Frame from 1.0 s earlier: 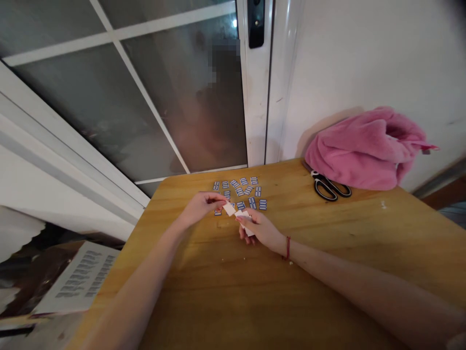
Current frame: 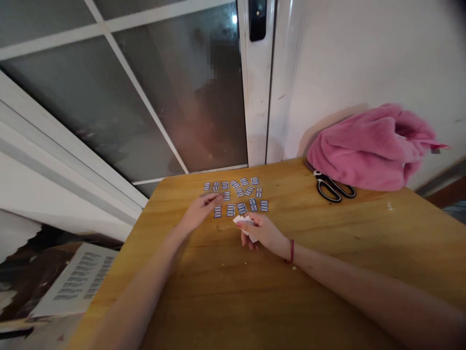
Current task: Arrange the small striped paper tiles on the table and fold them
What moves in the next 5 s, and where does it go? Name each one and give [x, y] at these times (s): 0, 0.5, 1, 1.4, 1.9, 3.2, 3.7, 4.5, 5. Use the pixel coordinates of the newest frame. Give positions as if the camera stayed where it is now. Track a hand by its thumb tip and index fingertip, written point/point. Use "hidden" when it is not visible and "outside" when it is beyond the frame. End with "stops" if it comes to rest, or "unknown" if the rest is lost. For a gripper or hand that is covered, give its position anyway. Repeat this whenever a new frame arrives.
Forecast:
striped paper tile: hidden [225, 209] [206, 199] stops
left hand: [222, 198]/[225, 200] [220, 205]/[218, 209] [209, 203]/[207, 205] [207, 197]/[210, 202] [238, 224]/[234, 228] [200, 220]/[202, 221] [223, 232]/[225, 231] [187, 222]/[190, 221] [191, 223]/[190, 224]
right hand: [236, 223]/[240, 226] [237, 222]/[242, 227] [237, 222]/[242, 227] [240, 219]/[239, 223] [236, 228]/[244, 230] [241, 225]/[244, 223] [231, 236]/[241, 235] [234, 231]/[244, 234] [239, 224]/[240, 230]

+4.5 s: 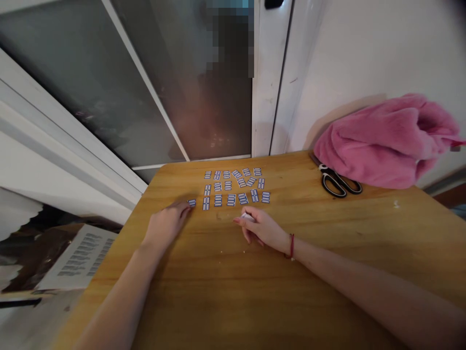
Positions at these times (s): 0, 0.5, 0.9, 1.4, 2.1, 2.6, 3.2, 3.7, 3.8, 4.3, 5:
stack of white-backed paper tiles: [248, 217] [244, 217] [241, 221] [242, 230] [243, 221] [245, 216] stops
striped paper tile: hidden hidden hidden hidden hidden hidden hidden hidden hidden [229, 212] [191, 175]
left hand: [188, 208]/[190, 208] [191, 210]/[190, 211] [218, 221]/[221, 218] [234, 229]/[234, 228] [187, 186]/[185, 188] [192, 196]/[194, 196] [190, 197]/[193, 197] [233, 215]/[233, 214] [235, 217]/[233, 218] [227, 209]/[224, 216] [191, 176]/[191, 175]
right hand: [235, 220]/[245, 223] [241, 213]/[241, 219] [235, 220]/[238, 224] [229, 237]/[242, 241] [239, 211]/[234, 222] [241, 208]/[238, 215] [238, 215]/[240, 215] [235, 219]/[242, 222] [235, 219]/[242, 222] [236, 215]/[240, 221] [237, 214]/[242, 219]

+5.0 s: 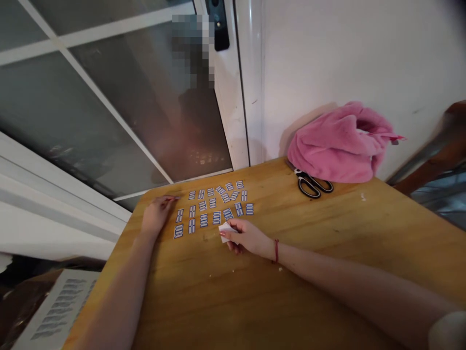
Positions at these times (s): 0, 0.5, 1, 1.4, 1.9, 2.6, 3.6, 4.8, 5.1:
stack of white-backed paper tiles: [226, 231] [225, 231] [225, 231] [220, 237] [215, 237] [219, 239] [216, 235] [221, 241] [221, 237]
striped paper tile: hidden hidden hidden hidden [227, 220] [252, 181] stops
left hand: [175, 198]/[176, 197] [163, 199]/[167, 189] [227, 237]/[228, 227] [223, 239]/[229, 233] [221, 238]/[221, 235] [225, 239]/[224, 238] [221, 237]/[224, 233] [229, 241]/[229, 241] [225, 238]/[229, 234]
right hand: [221, 232]/[228, 236] [221, 233]/[226, 237] [227, 225]/[227, 239] [224, 231]/[217, 229] [229, 218]/[232, 217] [260, 189]/[253, 181] [258, 186]/[256, 186] [223, 237]/[230, 238] [229, 221]/[229, 225]

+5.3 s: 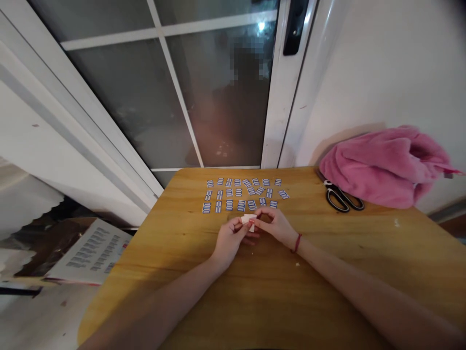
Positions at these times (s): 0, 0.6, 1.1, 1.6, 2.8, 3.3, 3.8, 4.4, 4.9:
stack of white-backed paper tiles: [248, 223] [249, 222] [257, 227] [258, 231] [261, 232] hidden hidden hidden hidden
striped paper tile: hidden hidden hidden [288, 202] [291, 182] stops
left hand: [254, 222]/[253, 221] [253, 224]/[253, 225] [261, 230]/[263, 230] [262, 234]/[263, 236] [264, 235]/[265, 239] [265, 239]/[260, 241] stops
right hand: [250, 220]/[254, 221] [292, 208]/[285, 208] [273, 219]/[269, 203] [289, 199]/[288, 201] [303, 199]/[296, 188] [261, 242]/[254, 238] [301, 192]/[295, 190] [295, 192]/[292, 188] [280, 193]/[285, 192]

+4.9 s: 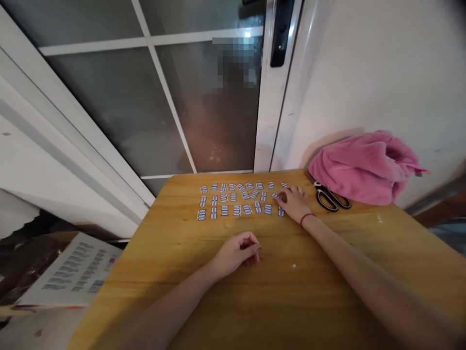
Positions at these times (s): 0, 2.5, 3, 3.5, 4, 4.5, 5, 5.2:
striped paper tile: hidden hidden [243, 192] [239, 212] hidden hidden hidden hidden
striped paper tile: hidden hidden hidden [230, 191] [230, 191] [239, 186] stops
left hand: [262, 244]/[257, 250] [234, 216]/[234, 223] [234, 217]/[233, 222] [234, 217]/[232, 222] [233, 216]/[231, 221] [232, 215]/[230, 221] [232, 216]/[228, 220] [233, 217]/[229, 217]

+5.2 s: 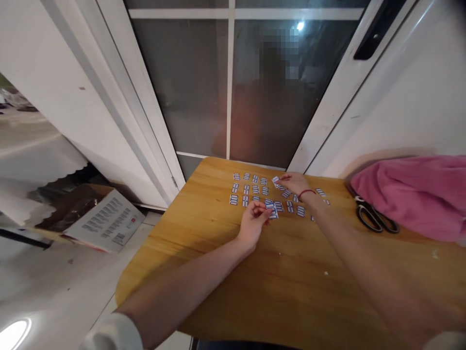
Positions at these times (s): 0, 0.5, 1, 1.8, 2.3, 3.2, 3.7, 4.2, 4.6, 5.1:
bunch of striped paper tiles: [272, 211] [272, 212] [276, 214] [275, 215] [277, 214] [284, 219] stops
striped paper tile: [277, 181] [277, 209] hidden hidden hidden hidden hidden hidden hidden hidden
striped paper tile: [284, 185] [284, 185] [281, 186] [279, 186] [280, 206] hidden hidden hidden hidden hidden
striped paper tile: [295, 186] [295, 186] [295, 186] [295, 186] [295, 186] [293, 186] [286, 185] stops
left hand: [276, 209]/[266, 208] [274, 209]/[267, 211] [278, 212]/[273, 206] [278, 212]/[273, 210] [279, 213]/[275, 212] [284, 217]/[283, 217] stops
right hand: [276, 184]/[277, 183] [278, 212]/[275, 212] [276, 186]/[282, 187] [276, 188]/[277, 185] [278, 207]/[281, 212] [293, 183]/[294, 194] [285, 186]/[288, 188] [281, 189]/[289, 190] [272, 183]/[284, 184] [277, 188]/[285, 189]

